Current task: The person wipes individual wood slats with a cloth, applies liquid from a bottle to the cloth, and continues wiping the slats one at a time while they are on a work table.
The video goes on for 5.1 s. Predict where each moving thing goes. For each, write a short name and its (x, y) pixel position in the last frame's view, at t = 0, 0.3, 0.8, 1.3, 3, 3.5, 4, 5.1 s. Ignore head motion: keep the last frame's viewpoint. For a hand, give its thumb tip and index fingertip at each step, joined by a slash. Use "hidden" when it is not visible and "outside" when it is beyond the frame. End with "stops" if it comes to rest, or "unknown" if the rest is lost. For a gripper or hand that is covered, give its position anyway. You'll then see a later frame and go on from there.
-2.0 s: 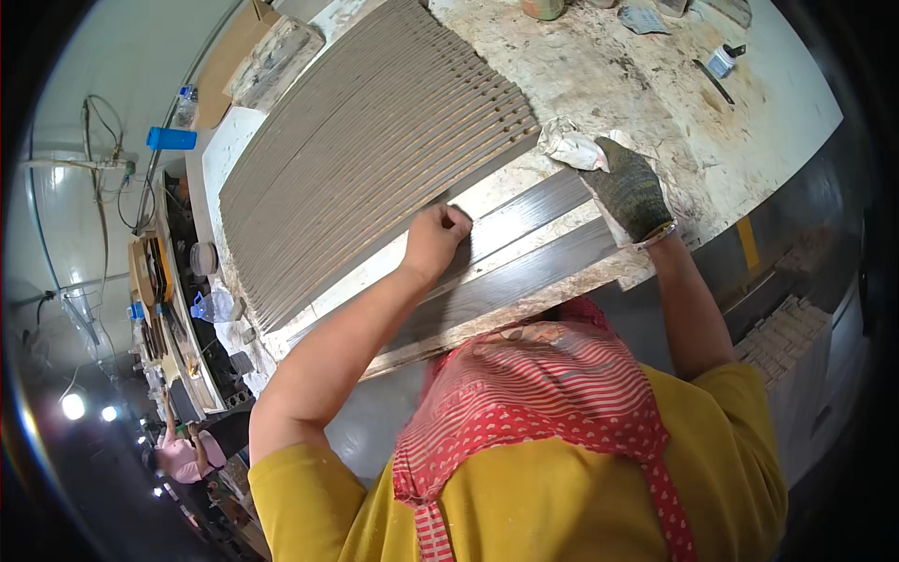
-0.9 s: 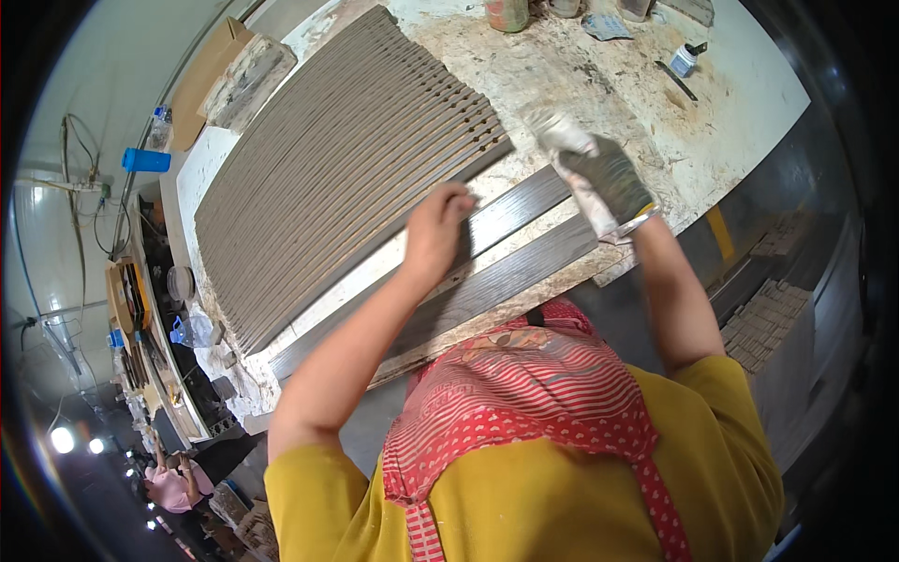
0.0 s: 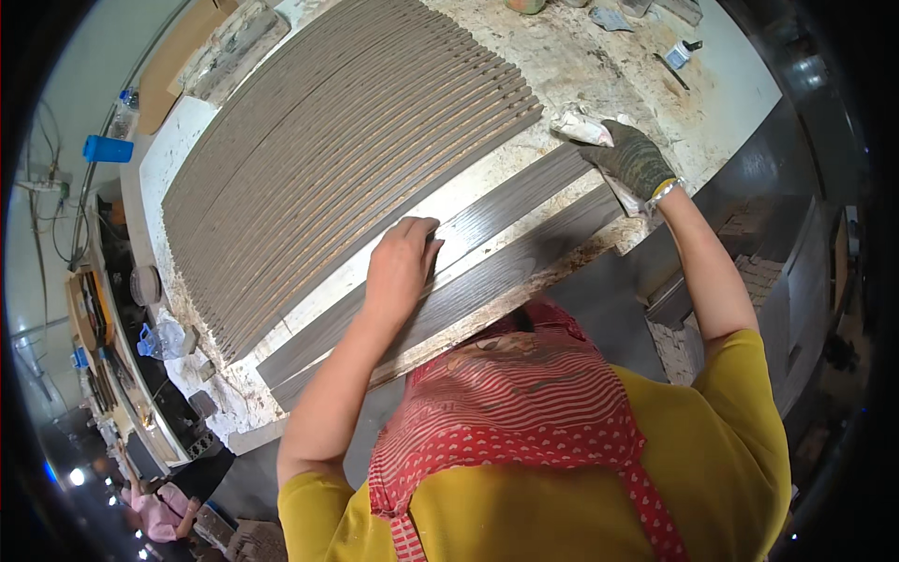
stained white cloth: (584, 132) (575, 136) (568, 139) (567, 139) (569, 132) (456, 212) (459, 217) (573, 129)
grey wood slat: (438, 244) (458, 234) (465, 229) (465, 228) (479, 230) (440, 257) (440, 259) (444, 243)
left hand: (437, 240)/(431, 223) (464, 210)/(454, 205) (470, 203)/(464, 211) (487, 189)/(482, 194) (547, 147)/(536, 151) (436, 277)/(417, 243) (446, 279)/(415, 235) (451, 224)/(441, 220)
right hand: (585, 151)/(597, 130) (580, 156)/(589, 127) (577, 154)/(588, 131) (575, 158)/(585, 133) (581, 147)/(584, 125) (493, 215)/(489, 197) (514, 185)/(506, 160) (587, 146)/(592, 121)

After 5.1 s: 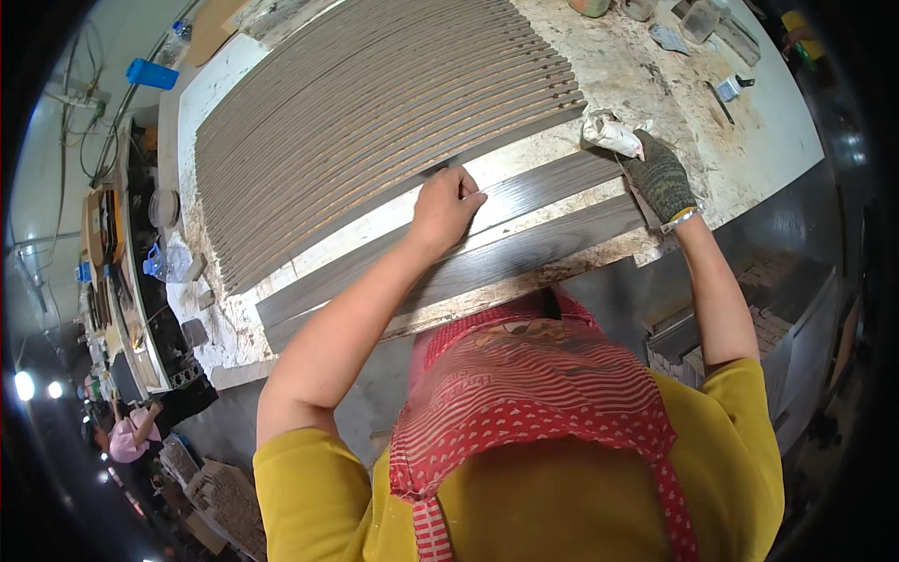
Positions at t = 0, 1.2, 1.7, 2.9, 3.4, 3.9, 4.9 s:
stained white cloth: (614, 136) (611, 136) (609, 136) (644, 110) (439, 207) (385, 229) (377, 233)
grey wood slat: (466, 218) (465, 216) (464, 216) (426, 235) (381, 260) (353, 271) (326, 285)
left hand: (477, 201)/(468, 194) (466, 225)/(451, 196) (458, 232)/(445, 195) (439, 250)/(416, 207) (291, 316)/(275, 292) (295, 314)/(277, 289) (292, 333)/(251, 291)
right hand: (624, 155)/(634, 133) (623, 155)/(630, 133) (622, 153)/(630, 133) (642, 133)/(646, 112) (452, 221)/(448, 191) (390, 244)/(392, 227) (385, 262)/(380, 245)

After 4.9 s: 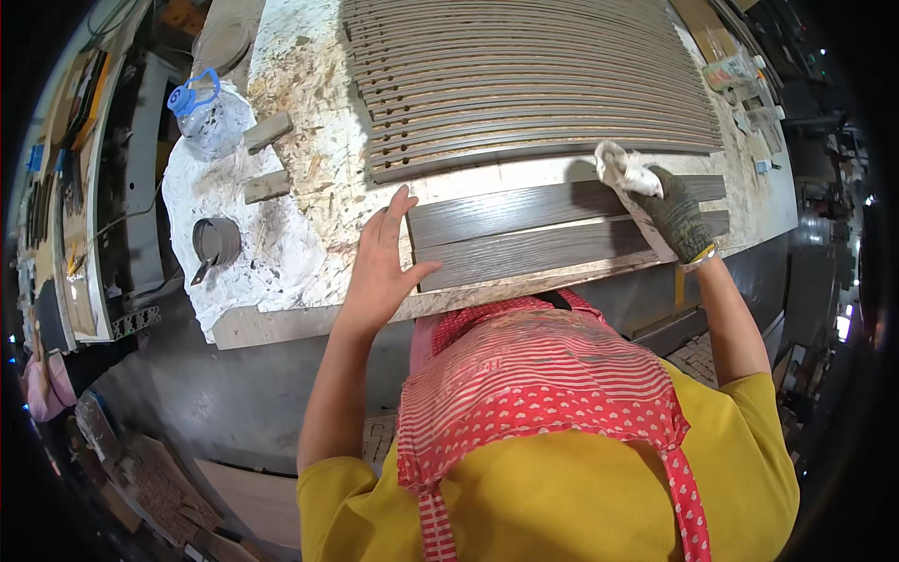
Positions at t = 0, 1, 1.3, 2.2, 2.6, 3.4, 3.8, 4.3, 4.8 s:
stained white cloth: (627, 173) (467, 191) (728, 260) (673, 273) (705, 287) (718, 204) (751, 222) (721, 209) (719, 209)
grey wood slat: (562, 204) (580, 191) (598, 192) (618, 234) (607, 235) (591, 232) (600, 230) (651, 227) (658, 227)
left hand: (431, 263)/(394, 186) (412, 252)/(379, 184) (562, 224)/(565, 185) (610, 223)/(593, 216) (564, 255)/(564, 195) (526, 271)/(535, 223) (549, 250)/(554, 213) (650, 215)/(648, 214) (674, 212)/(672, 210)
right hand: (624, 201)/(623, 184) (487, 219)/(479, 196) (739, 250)/(733, 241) (689, 265)/(685, 258) (723, 281)/(719, 275) (718, 220)/(721, 212) (745, 224)/(745, 227) (722, 218)/(723, 211) (720, 218)/(721, 209)

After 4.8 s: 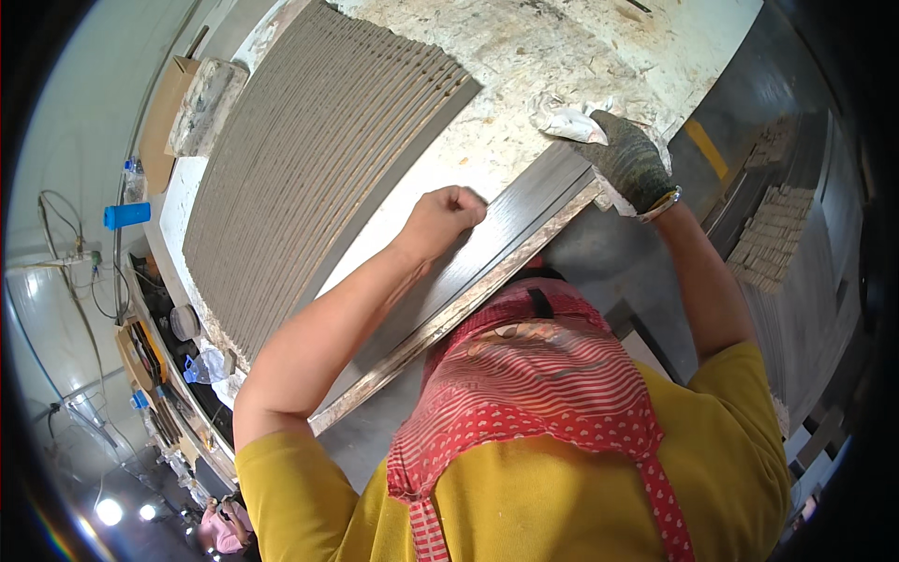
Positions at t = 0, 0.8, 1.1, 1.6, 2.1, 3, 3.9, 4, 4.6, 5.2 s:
stained white cloth: (576, 126) (625, 104) (505, 217) (453, 220) (317, 364) (310, 356) (376, 345) (369, 354) (360, 336) (588, 107)
grey wood slat: (464, 257) (459, 260) (427, 297) (392, 324) (375, 344) (376, 339) (395, 327) (399, 326) (442, 290) (448, 283)
left hand: (482, 215)/(480, 213) (416, 230)/(410, 217) (455, 306)/(421, 262) (377, 356)/(330, 335) (346, 382)/(302, 370) (344, 391)/(302, 372) (344, 389)/(309, 367) (344, 388)/(309, 367) (350, 390)/(313, 364) (361, 387)/(329, 363)
right hand: (577, 144)/(589, 116) (608, 121)/(610, 99) (541, 212)/(519, 191) (488, 222)/(450, 204) (329, 359)/(324, 352) (326, 360)/(323, 349) (388, 349)/(369, 335) (383, 357)/(365, 346) (372, 357)/(352, 344) (587, 119)/(593, 100)

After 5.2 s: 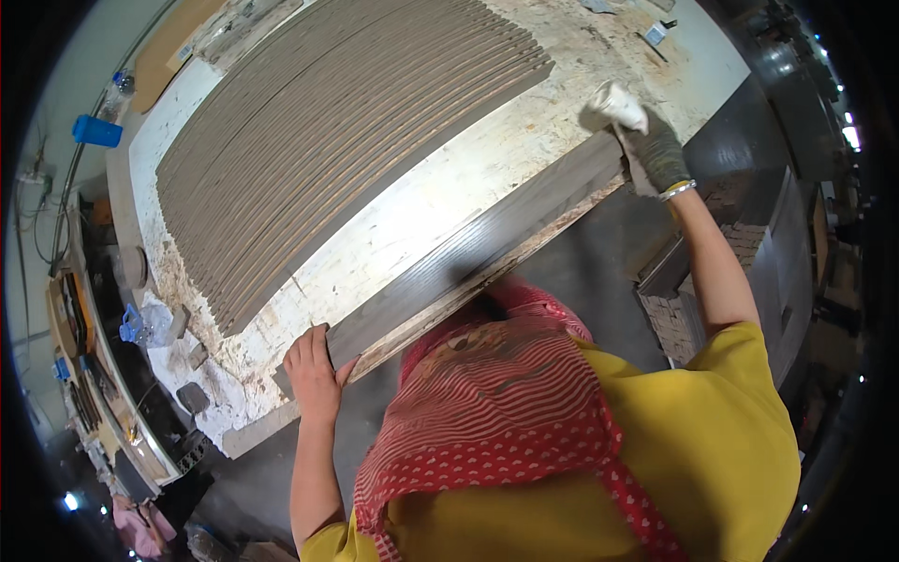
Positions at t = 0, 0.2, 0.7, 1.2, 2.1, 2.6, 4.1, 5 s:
stained white cloth: (622, 115) (626, 124) (633, 117) (441, 239) (236, 319) (624, 124) (448, 156) (580, 87)
grey wood slat: (386, 176) (386, 176) (386, 176) (386, 176) (386, 176) (404, 198) (389, 221) (386, 229)
grey wood slat: hidden hidden hidden hidden hidden (370, 188) (370, 188) (394, 198)
left hand: (354, 362)/(321, 326) (357, 361)/(327, 325) (419, 326)/(380, 275) (429, 304)/(391, 262) (405, 324)/(398, 293) (365, 279)/(345, 242) (329, 293)/(304, 263) (348, 360)/(324, 333)
right hand: (622, 123)/(625, 112) (631, 133)/(629, 120) (635, 124)/(633, 108) (462, 237)/(439, 223) (262, 330)/(239, 305) (644, 80)/(638, 70) (475, 173)/(465, 140) (572, 64)/(578, 59)

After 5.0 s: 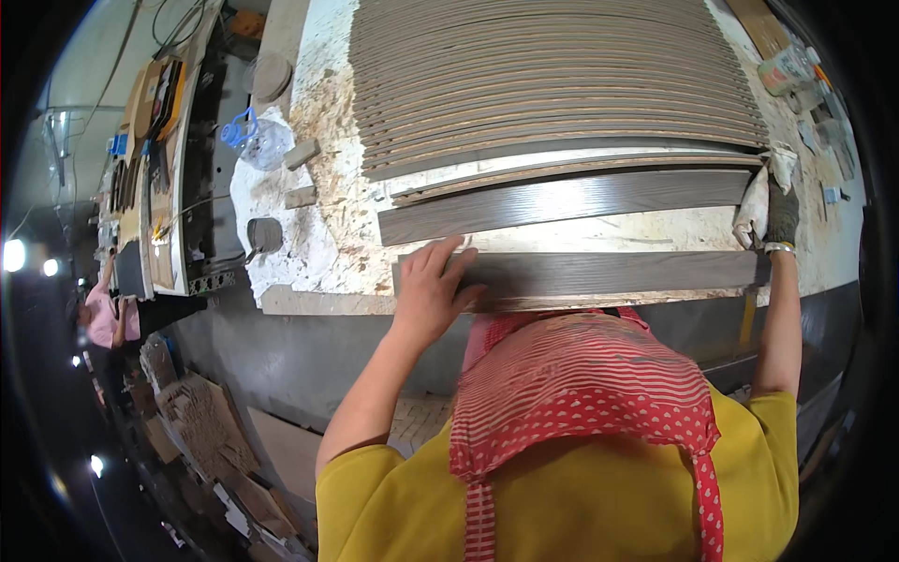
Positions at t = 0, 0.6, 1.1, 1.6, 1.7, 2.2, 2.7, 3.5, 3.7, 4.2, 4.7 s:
stained white cloth: (763, 194) (764, 196) (773, 200) (768, 198) (767, 198) (761, 198) (761, 197) (761, 190) (762, 190) (760, 187) (685, 190)
grey wood slat: (569, 198) (569, 198) (613, 198) (620, 206) (622, 207) (634, 208) (637, 211) (645, 208) (646, 205) (643, 208) (618, 213)
grey wood slat: (569, 169) (573, 153) (606, 154) (614, 148) stops
left hand: (472, 290)/(469, 253) (436, 173)/(424, 151) (547, 194)/(548, 184) (607, 193)/(599, 183) (616, 195)/(606, 191) (665, 190)/(656, 193) (667, 192)/(661, 198) (697, 188)/(693, 191) (690, 189)/(684, 189) (706, 187)/(700, 188) (637, 233)/(636, 188)
right hand: (770, 173)/(773, 170) (777, 172)/(778, 174) (771, 188)/(774, 185) (765, 206)/(766, 193) (763, 209)/(764, 194) (760, 210)/(760, 193) (759, 220)/(760, 201) (761, 205)/(758, 194) (760, 205)/(759, 196) (757, 208)/(760, 193) (691, 204)/(688, 191)

